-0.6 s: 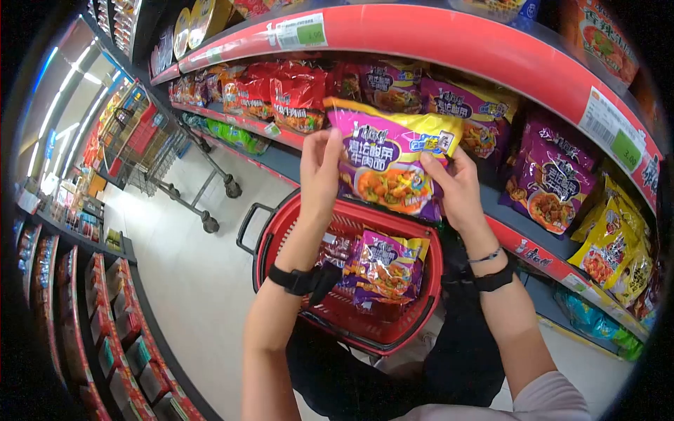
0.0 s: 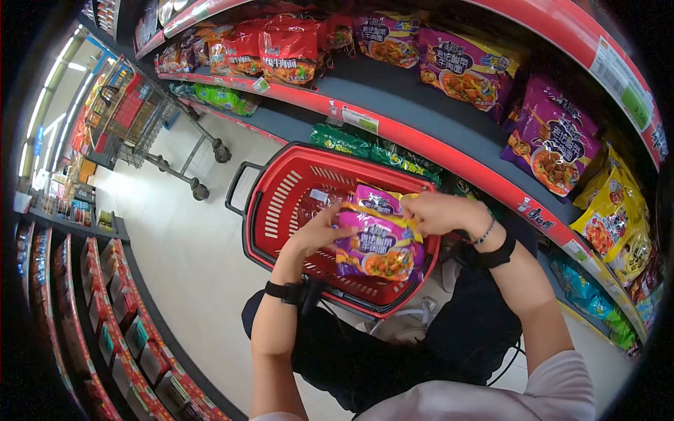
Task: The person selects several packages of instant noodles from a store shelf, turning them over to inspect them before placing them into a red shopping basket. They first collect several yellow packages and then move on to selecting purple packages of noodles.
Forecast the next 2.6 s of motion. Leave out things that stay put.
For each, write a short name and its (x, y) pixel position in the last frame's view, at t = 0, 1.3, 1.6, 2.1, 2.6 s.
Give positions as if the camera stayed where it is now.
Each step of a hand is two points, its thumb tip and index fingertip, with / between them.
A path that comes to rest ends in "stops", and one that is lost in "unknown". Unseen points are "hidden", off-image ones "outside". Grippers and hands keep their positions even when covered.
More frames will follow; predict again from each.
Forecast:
purple and yellow instant noodle packet: (379, 245) (384, 230) stops
purple and yellow instant noodle packet: (467, 72) (465, 67) (450, 90) (355, 169) (352, 226)
left hand: (356, 226)/(353, 207) (426, 58)/(420, 52) (418, 76)/(406, 70) (303, 172)/(296, 157) (307, 223)/(310, 220)
right hand: (417, 229)/(410, 216) (473, 93)/(517, 86) (480, 98)/(505, 93) (404, 158)/(409, 150) (393, 222)/(395, 217)

